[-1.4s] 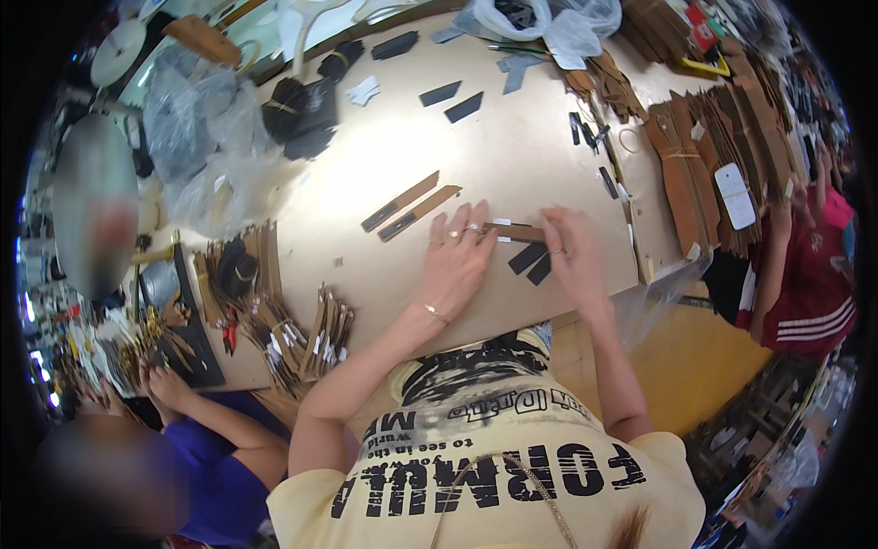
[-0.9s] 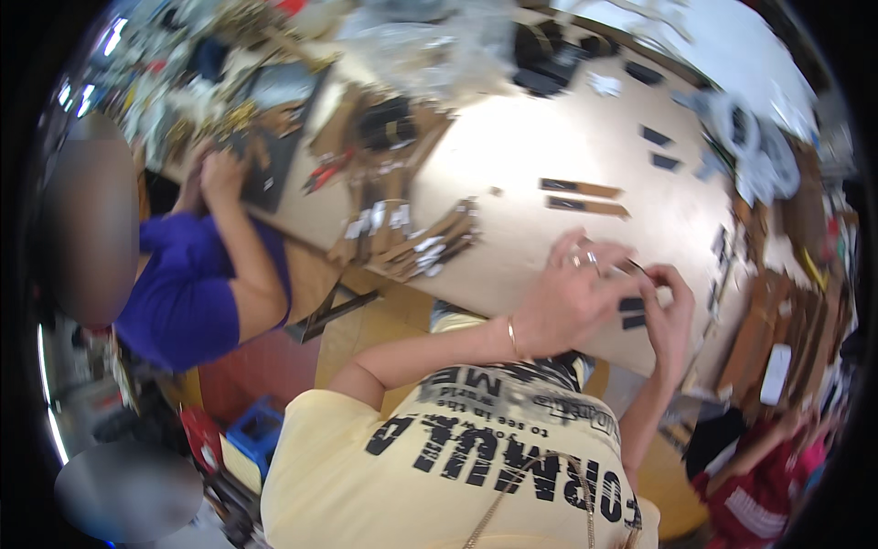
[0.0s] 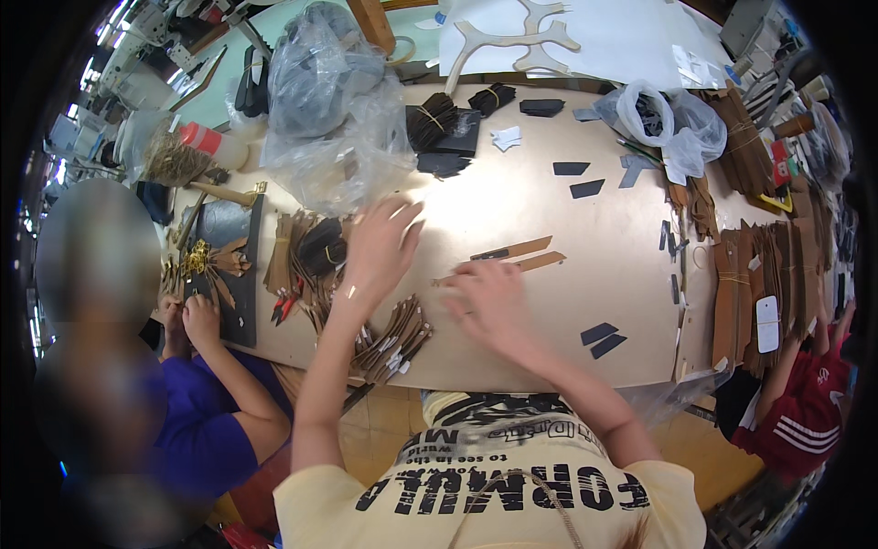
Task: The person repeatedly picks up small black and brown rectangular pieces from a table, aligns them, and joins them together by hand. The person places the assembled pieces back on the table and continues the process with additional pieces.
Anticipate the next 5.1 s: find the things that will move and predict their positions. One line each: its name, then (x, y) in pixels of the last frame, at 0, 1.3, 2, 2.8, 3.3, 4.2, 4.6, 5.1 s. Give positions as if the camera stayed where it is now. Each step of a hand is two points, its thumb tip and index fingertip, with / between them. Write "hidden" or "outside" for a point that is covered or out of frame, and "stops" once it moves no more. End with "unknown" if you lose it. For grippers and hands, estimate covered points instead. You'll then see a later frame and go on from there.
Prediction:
brown leather strip with angled tip: (525, 264) (529, 261) (587, 318) (595, 302) (578, 256) stops
black angled patch: (587, 189) (587, 189) (587, 189) (587, 189) (587, 189) (587, 189) (587, 189) (590, 256)
left hand: (410, 225)/(413, 205) (514, 268)/(514, 258) (563, 323)/(568, 318) (574, 306)/(585, 295) (560, 257)/(555, 244) (558, 257)/(554, 252) (558, 266)/(564, 254) (551, 283)/(563, 256)
right hand: (450, 301)/(452, 285) (626, 293)/(634, 280) (620, 292)/(607, 283) (629, 284)/(608, 269) (588, 260)/(601, 248) (587, 260)/(606, 256) (587, 261)/(607, 252) (607, 261)/(627, 245)

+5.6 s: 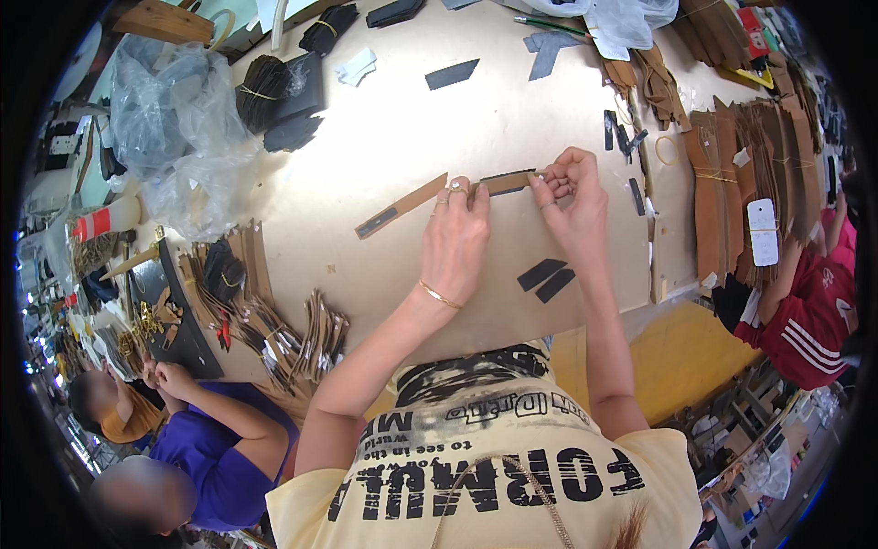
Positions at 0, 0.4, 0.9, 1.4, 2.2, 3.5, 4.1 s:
left hand: (470, 219)/(475, 185) (471, 213)/(476, 184) (482, 197)/(486, 169) (488, 192)/(486, 186) (491, 191)/(483, 194) (463, 194)/(476, 177) (454, 198)/(475, 179)
right hand: (537, 178)/(554, 162) (542, 209)/(530, 179) (490, 196)/(497, 169) (511, 172)/(512, 168) (515, 174)/(518, 171) (507, 165)/(510, 167) (497, 203)/(494, 178)

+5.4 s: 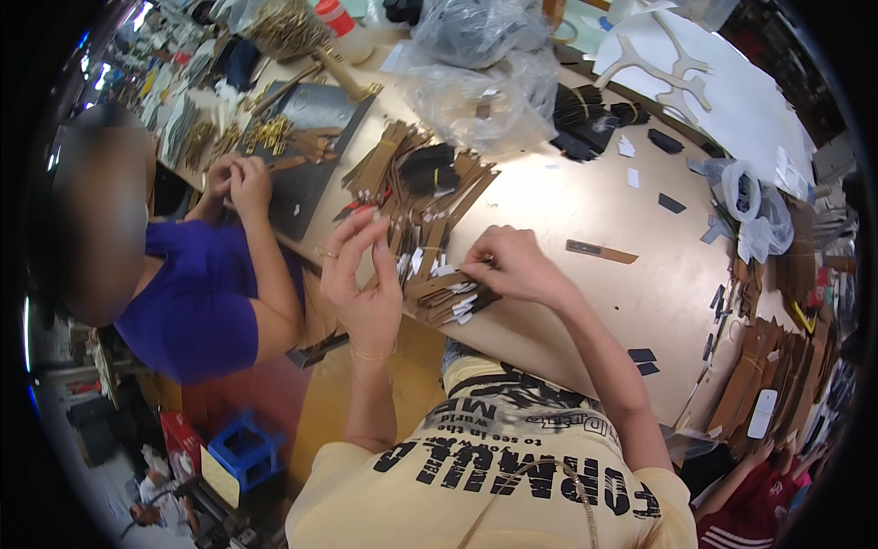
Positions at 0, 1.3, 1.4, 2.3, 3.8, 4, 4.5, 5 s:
brown leather strip with angled tip: (601, 251) (616, 255) (618, 285) (638, 329) (626, 314) stops
black angled patch: (641, 355) (641, 355) (641, 355) (641, 314) (625, 309) stops
left hand: (378, 241)/(382, 220) (595, 256)/(593, 258) (594, 281)/(593, 285) (607, 332)/(619, 314) (593, 317)/(590, 319) (592, 318)/(589, 317) (594, 318)/(591, 317) (596, 327)/(606, 319)
right hand: (469, 274)/(475, 271) (676, 273)/(677, 272) (662, 319)/(666, 318) (652, 320)/(641, 308) (628, 320)/(643, 300) stops

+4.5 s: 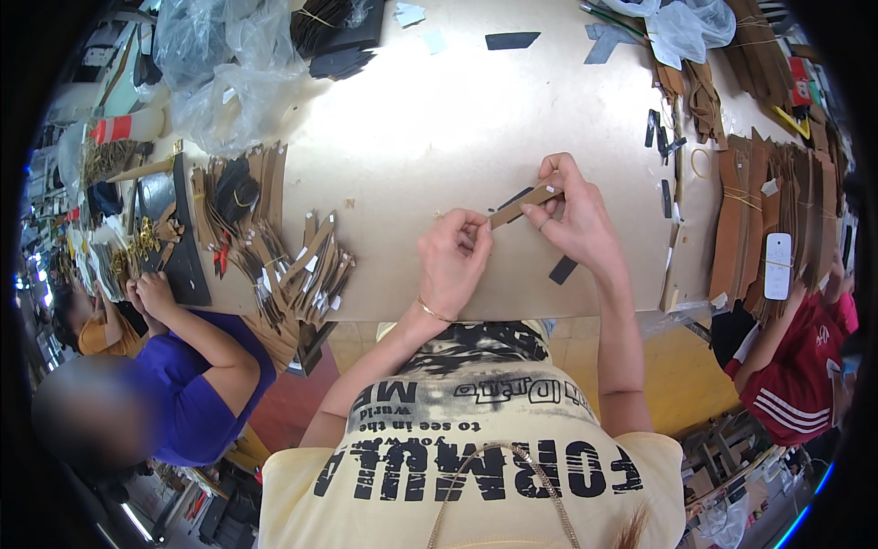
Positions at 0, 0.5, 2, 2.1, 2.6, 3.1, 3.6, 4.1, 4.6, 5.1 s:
brown leather strip with angled tip: (509, 213) (512, 209) (515, 206) (513, 208) (505, 196) (495, 198) (503, 197) (503, 196) (495, 199) (505, 199)
left hand: (485, 225)/(482, 225) (494, 234)/(501, 220) (492, 234)/(504, 216) (484, 230)/(497, 210) (502, 243)/(521, 209) (506, 243)/(520, 206) unknown
right hand: (530, 208)/(545, 178) (531, 206)/(544, 176) (544, 238)/(528, 198) (535, 235)/(536, 198) (542, 199)/(556, 198) (517, 214)/(528, 216) (547, 196)/(558, 198) (551, 196)/(559, 192) (496, 228)/(500, 188) (517, 200)/(517, 172)

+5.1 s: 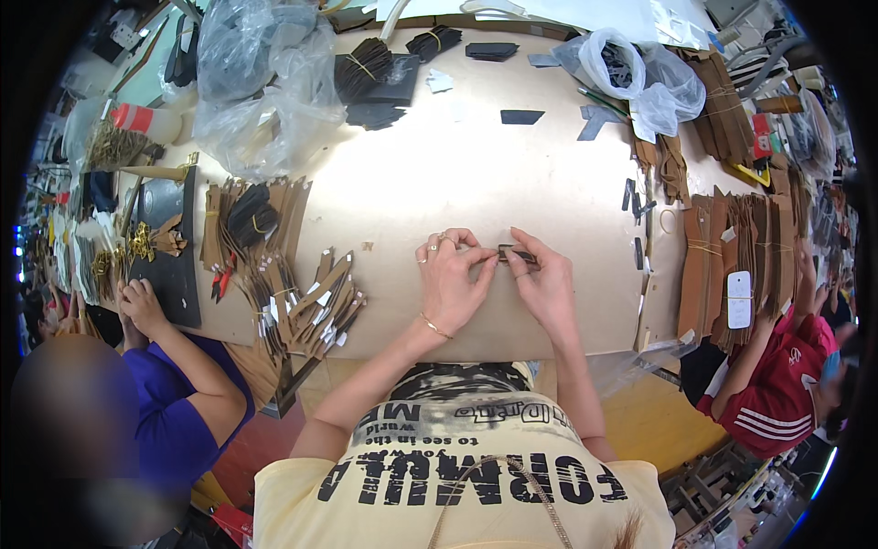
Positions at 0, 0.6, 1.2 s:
small white label: (457, 114) (461, 114) (493, 240)
left hand: (490, 260)/(487, 256) (464, 132)/(455, 125) (475, 257)/(483, 248)

